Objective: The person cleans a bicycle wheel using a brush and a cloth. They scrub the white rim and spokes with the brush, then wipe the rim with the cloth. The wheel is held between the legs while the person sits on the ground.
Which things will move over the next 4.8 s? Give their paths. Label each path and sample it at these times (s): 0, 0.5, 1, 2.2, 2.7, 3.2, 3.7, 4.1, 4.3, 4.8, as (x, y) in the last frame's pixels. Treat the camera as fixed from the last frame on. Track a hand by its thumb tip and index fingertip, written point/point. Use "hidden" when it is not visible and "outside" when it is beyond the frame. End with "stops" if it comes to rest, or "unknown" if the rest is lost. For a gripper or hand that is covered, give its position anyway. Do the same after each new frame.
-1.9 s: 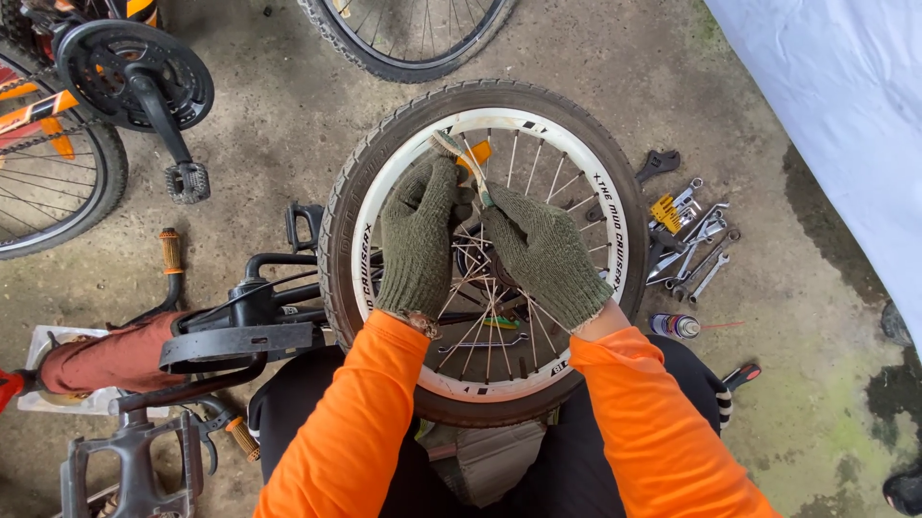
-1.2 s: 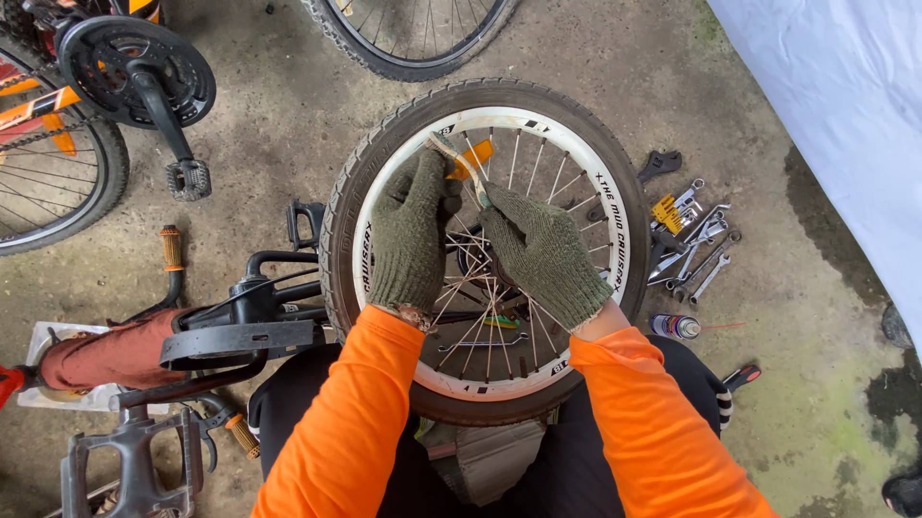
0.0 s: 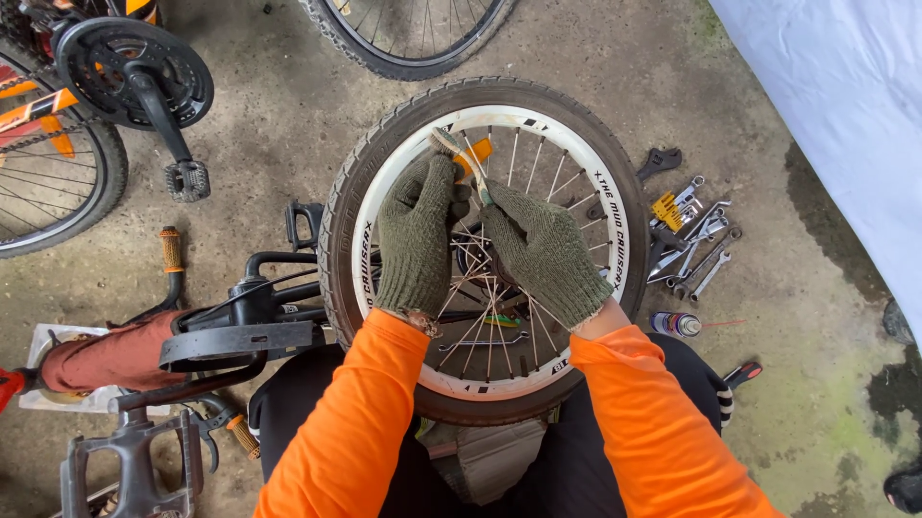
left hand: (434, 161)/(446, 160) (417, 179)/(441, 162) (438, 159)/(444, 158) (434, 157)/(446, 159) (446, 160)/(455, 164) (448, 157)/(458, 162) (426, 155)/(435, 158) (430, 157)/(440, 160) (417, 155)/(430, 155) (430, 162)/(439, 158)

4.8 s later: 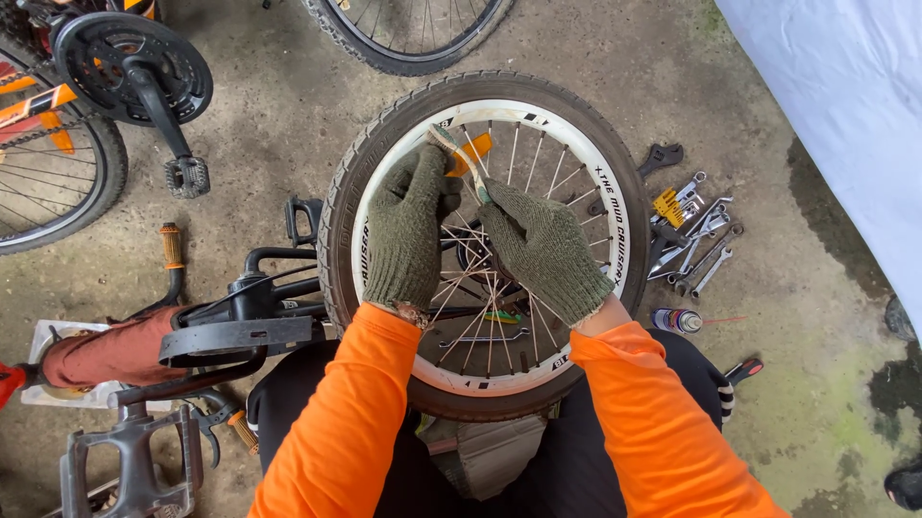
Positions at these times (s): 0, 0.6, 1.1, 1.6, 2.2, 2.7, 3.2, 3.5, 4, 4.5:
left hand: (428, 159)/(438, 156) (422, 157)/(433, 157) (399, 144)/(411, 138) (408, 154)/(420, 152) (416, 159)/(430, 159) (420, 157)/(432, 158) (442, 156)/(452, 161) (418, 158)/(435, 152) (432, 150)/(441, 153) (435, 152)/(447, 156)

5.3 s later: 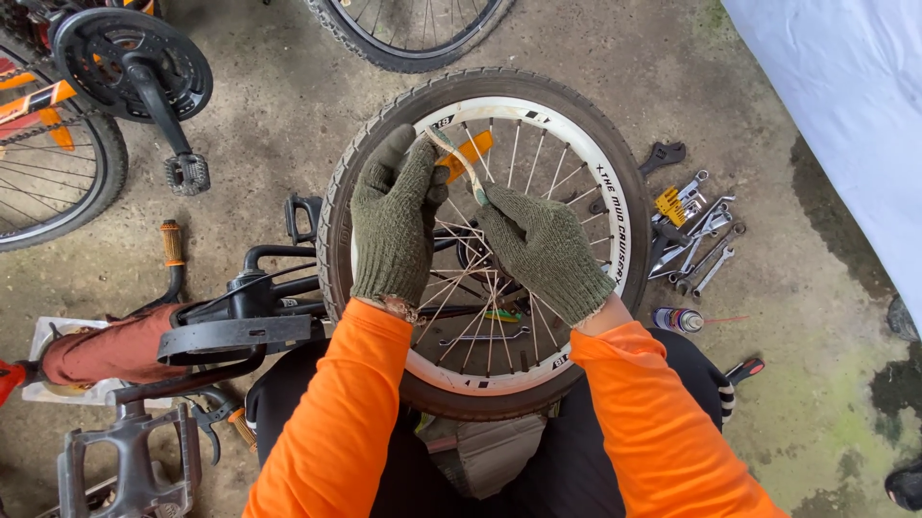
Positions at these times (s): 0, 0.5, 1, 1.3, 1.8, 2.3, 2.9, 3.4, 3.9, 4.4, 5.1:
white and green toothbrush: (468, 165) (460, 176) (456, 180) (502, 134) (540, 142) (510, 151) (525, 135) (513, 144) (515, 147) (520, 154) (494, 144)
left hand: (420, 148)/(414, 134) (389, 130)/(384, 125) (341, 144)/(334, 136) (347, 154)/(340, 146) (365, 152)/(342, 130) (388, 179)/(401, 159) (432, 204)/(442, 192) (447, 212)/(456, 199) stops
right hand: (479, 214)/(480, 193) (479, 218)/(480, 198) (477, 224)/(475, 202) (511, 185)/(505, 158) (549, 180)/(545, 154) (524, 183)/(521, 164) (535, 172)/(532, 153) (532, 183)/(522, 157) (542, 183)/(530, 152) (542, 187)/(533, 164) (513, 190)/(511, 168)

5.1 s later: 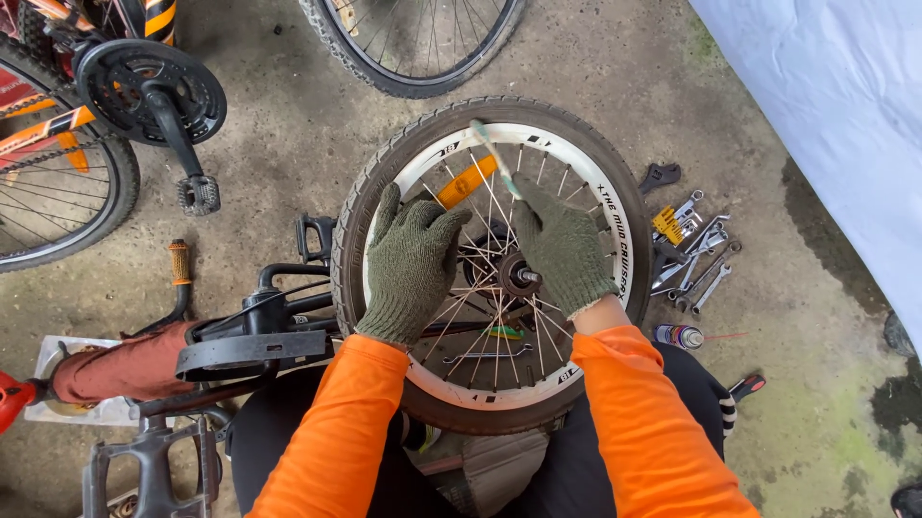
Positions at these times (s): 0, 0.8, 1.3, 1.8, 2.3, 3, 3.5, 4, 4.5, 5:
white and green toothbrush: (501, 164) (484, 174) (510, 164) (558, 160) (565, 201) (577, 277) (538, 293) (528, 285) (528, 296) (525, 340)
left hand: (460, 227)/(472, 215) (462, 229)/(471, 218) (465, 236)/(472, 222) (464, 230)/(471, 220) (452, 224)/(460, 218) (464, 221)/(470, 218) (477, 237)/(479, 233) (481, 250)/(490, 242) (477, 246)/(486, 239) (476, 243)/(486, 237)
right hand: (519, 206)/(516, 186) (512, 206)/(506, 183) (527, 199)/(524, 175) (571, 198)/(575, 181) (574, 241)/(573, 228) (580, 325)/(572, 299) (532, 339)/(537, 310) (518, 335)/(533, 300) (517, 341)/(530, 311) (524, 382)/(518, 369)

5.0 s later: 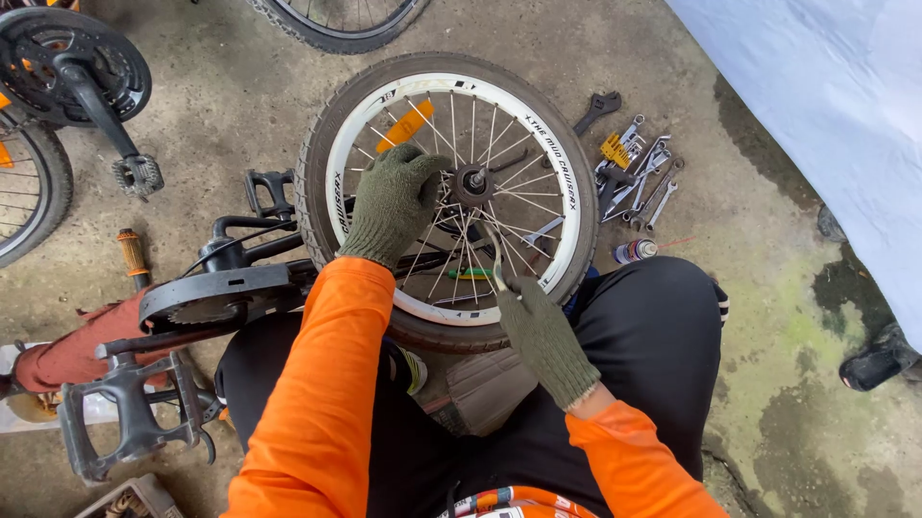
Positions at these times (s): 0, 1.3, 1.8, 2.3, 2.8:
white and green toothbrush: (497, 259) (483, 245) (479, 251) (489, 246) (479, 234)
left hand: (437, 175)/(446, 167) (435, 175)/(444, 168) (437, 176)/(446, 169) (442, 182)/(451, 173) (432, 220)/(441, 212)
right hand: (500, 296)/(495, 290) (484, 268)/(494, 265) (484, 275)/(497, 271) (488, 276)/(499, 243) (485, 268)/(492, 245)

